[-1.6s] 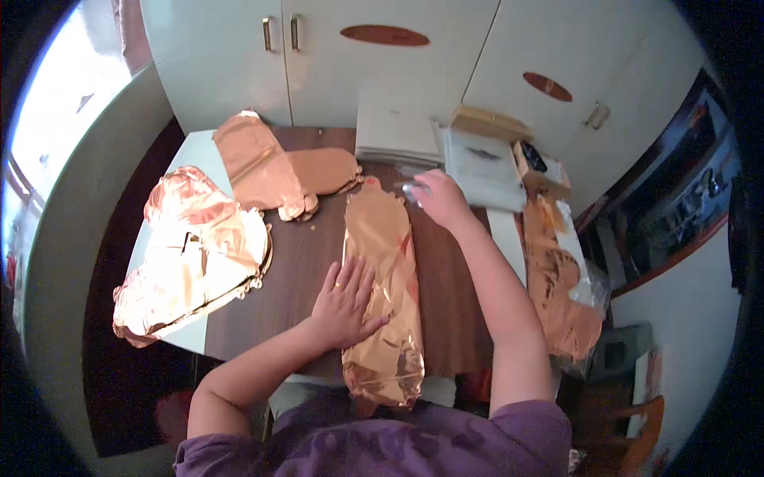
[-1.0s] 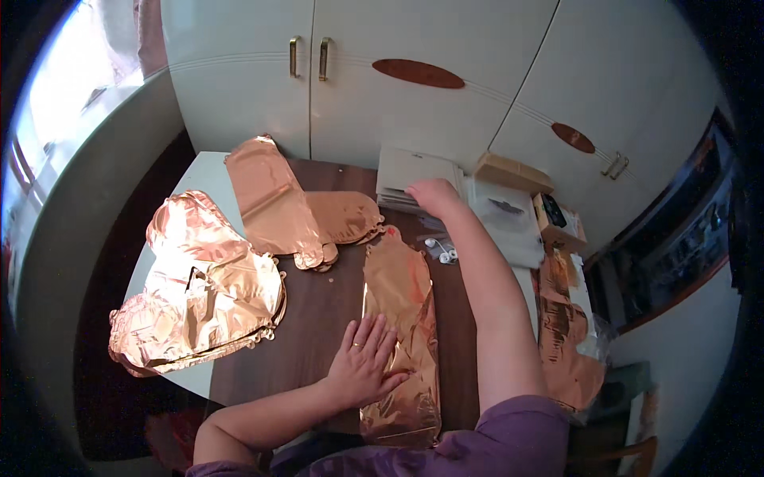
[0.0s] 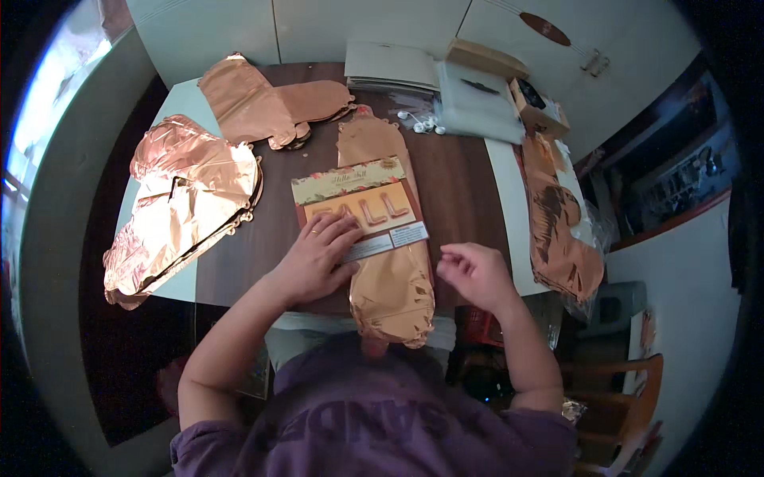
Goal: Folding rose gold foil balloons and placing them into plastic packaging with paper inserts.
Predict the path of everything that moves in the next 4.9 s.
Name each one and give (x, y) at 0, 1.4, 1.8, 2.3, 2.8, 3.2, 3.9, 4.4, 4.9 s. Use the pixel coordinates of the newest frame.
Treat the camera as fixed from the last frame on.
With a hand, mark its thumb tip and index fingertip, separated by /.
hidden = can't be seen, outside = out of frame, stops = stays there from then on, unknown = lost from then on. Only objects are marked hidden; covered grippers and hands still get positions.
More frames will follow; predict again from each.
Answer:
long rose gold foil balloon bundle: (386, 265) (394, 256) (392, 240) (388, 257) (383, 313) (386, 319) (394, 317) (388, 239) (386, 229)
FALL printed cardboard insert: (361, 210) (386, 244) (380, 239) (379, 242) (384, 252) (385, 256) (387, 254) (381, 250) (381, 250)
left hand: (353, 266)/(361, 229) (353, 285)/(374, 271) (397, 323)/(422, 290) (362, 308)/(346, 247) (341, 315)/(349, 298) (342, 310)/(348, 295) (344, 309)/(349, 298) (396, 334)/(423, 292) (395, 342)/(414, 284)
right hand: (434, 275)/(438, 251) (432, 273)/(443, 268) (421, 257)/(438, 249) (419, 316)/(426, 293) (425, 313)/(422, 298) (430, 316)/(426, 303) (432, 309)/(440, 297) (429, 291)/(445, 246) (395, 310)/(419, 251)

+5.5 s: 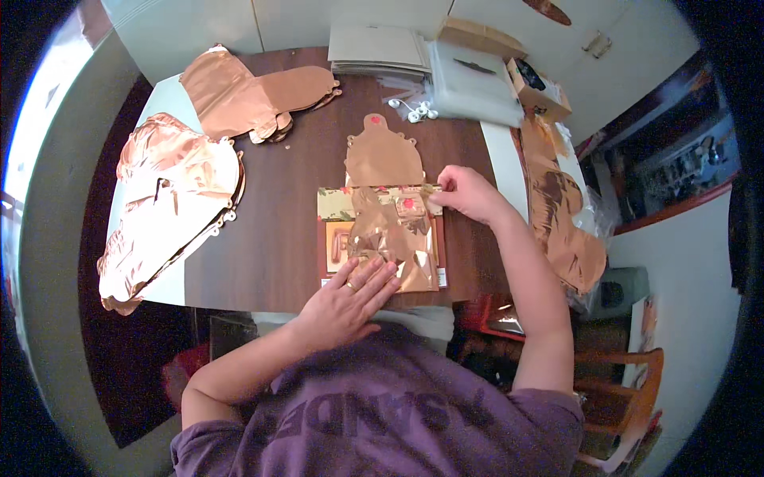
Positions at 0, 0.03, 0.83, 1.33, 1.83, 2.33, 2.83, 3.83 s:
long rose gold foil balloon bundle: (389, 221) (390, 219) (388, 190) (399, 176) (396, 176) (387, 236) (404, 246) (417, 251)
FALL printed cardboard insert: (381, 237) (381, 237) (397, 271) (401, 260) (398, 254) (396, 255) (406, 260) (413, 263)
left hand: (376, 331)/(395, 277) (377, 331)/(395, 277) (384, 296)/(396, 263) (385, 270)/(399, 237) (381, 270)/(394, 235) (374, 272)/(388, 243) (378, 283)/(390, 217) (402, 302)/(392, 239)
right hand: (430, 197)/(439, 189) (431, 193)/(440, 186) (444, 214)/(452, 205) (415, 163)/(421, 164) (419, 173)/(417, 169) (424, 234)/(416, 224) (443, 270)/(430, 243) (423, 279)/(423, 260)

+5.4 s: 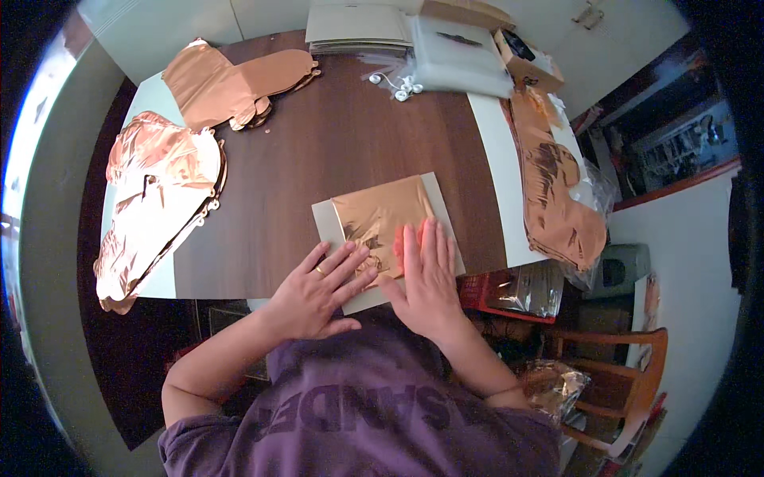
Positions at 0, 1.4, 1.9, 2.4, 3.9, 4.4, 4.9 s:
long rose gold foil balloon bundle: (384, 227) (395, 238) (388, 257) (382, 258) (374, 231) (370, 234) (367, 235)
FALL printed cardboard insert: (387, 241) (386, 249) (382, 263) (381, 265) (373, 247) stops
left hand: (359, 321)/(372, 268) (383, 231)/(384, 180) (380, 248)/(384, 196) (353, 224)/(352, 205) (380, 267)/(367, 204) (377, 264)/(367, 206) (351, 250)/(338, 196)
right hand: (377, 283)/(407, 226) (437, 279)/(427, 290) (428, 279)/(425, 279) (431, 285)/(431, 281) (373, 263)/(388, 212) (370, 235)/(390, 184) (379, 230)/(394, 177)

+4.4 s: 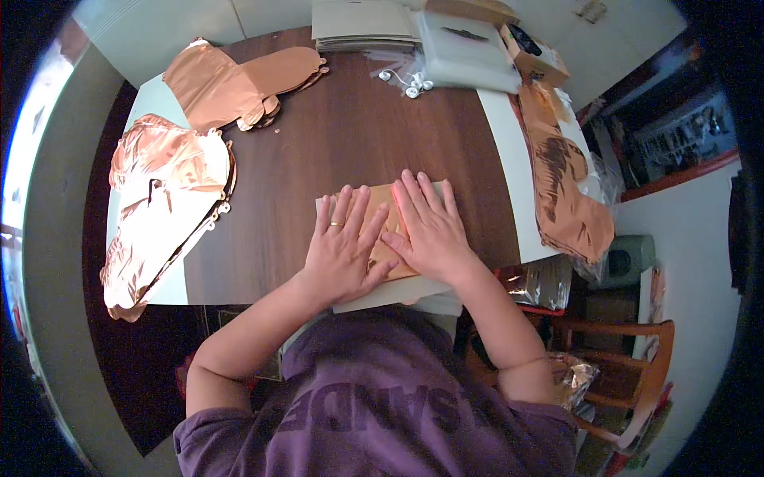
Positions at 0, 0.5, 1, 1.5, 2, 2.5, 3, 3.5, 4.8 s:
FALL printed cardboard insert: (387, 244) (387, 244) (387, 244) (387, 244) (441, 257) (418, 186) (363, 225) stops
left hand: (392, 262)/(380, 205) (366, 249)/(351, 195) (399, 249)/(366, 194) (391, 268)/(361, 197) (360, 289)/(375, 211) (363, 295)/(375, 225) (360, 287)/(362, 221) (354, 288)/(364, 266) (338, 280)/(349, 253)
right hand: (384, 234)/(402, 182) (393, 229)/(407, 174) (383, 233)/(400, 182) (454, 235)/(463, 219) (485, 288)/(478, 281) (477, 224)/(479, 223) (428, 208)/(431, 191) (388, 193)/(371, 180) (465, 206)/(469, 202)

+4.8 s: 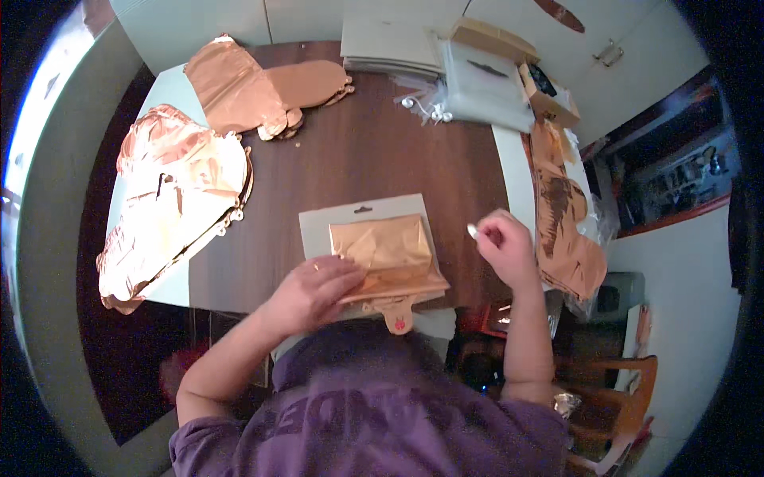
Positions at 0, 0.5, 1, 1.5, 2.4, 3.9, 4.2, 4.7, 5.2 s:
long rose gold foil balloon bundle: (384, 260) (386, 262) (381, 247) (382, 260) (392, 279) (456, 271) (468, 278) (466, 307) (412, 327)
FALL printed cardboard insert: (368, 244) (368, 244) (368, 244) (368, 244) (382, 273) (443, 271) (459, 274) (451, 303) (401, 326)
clear plastic packaging bag: hidden hidden hidden hidden hidden (481, 92) (482, 91) (417, 195) (407, 209)
left hand: (344, 299)/(359, 275) (345, 260)/(358, 240) (347, 250)/(361, 233) (352, 309)/(363, 268) (382, 326)/(371, 250) (473, 88)/(468, 84) (475, 75)/(468, 74) (393, 218)/(388, 206) (382, 239)/(371, 231)
right hand: (471, 239)/(476, 236) (404, 325)/(405, 282) (391, 243)/(398, 230) (442, 243)/(441, 213) (438, 319)/(442, 325) (469, 294)/(455, 292) (480, 303)/(466, 305) (492, 323)/(489, 290) (439, 332)/(428, 322)

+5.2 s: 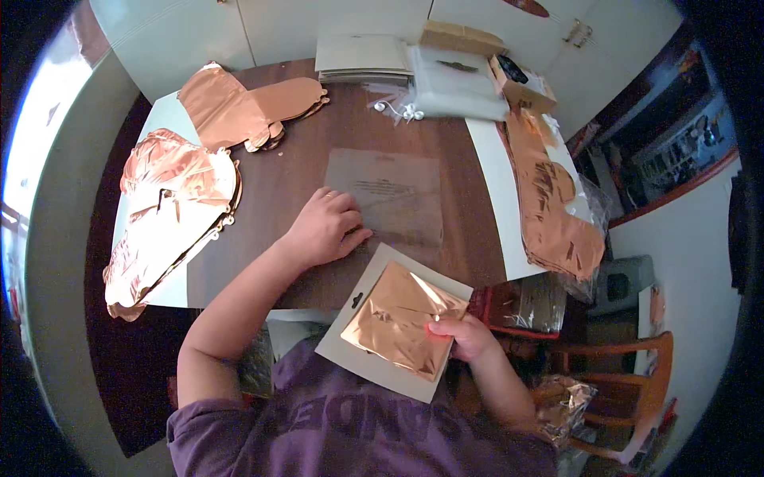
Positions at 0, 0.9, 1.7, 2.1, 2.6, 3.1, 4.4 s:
long rose gold foil balloon bundle: (403, 320) (423, 293) (408, 300) (412, 304) (410, 287) (394, 297) (385, 320)
FALL printed cardboard insert: (395, 322) (416, 292) (403, 296) (408, 298) (403, 281) (385, 291) (379, 317)
clear plastic packaging bag: (384, 203) (370, 204) (390, 204) (387, 207) (398, 197) (374, 212) (379, 312)
left hand: (363, 234)/(353, 227) (368, 247)/(364, 239) (370, 251)/(365, 240) (370, 255)/(363, 241) (381, 265)/(389, 249) (321, 246)/(295, 198) (343, 371)/(303, 308)
right hand: (431, 323)/(420, 314) (441, 304)/(432, 306) (419, 323)/(418, 316) (423, 327)/(427, 313) (415, 311)/(403, 308) (401, 325)/(390, 317) (432, 337)/(434, 315)

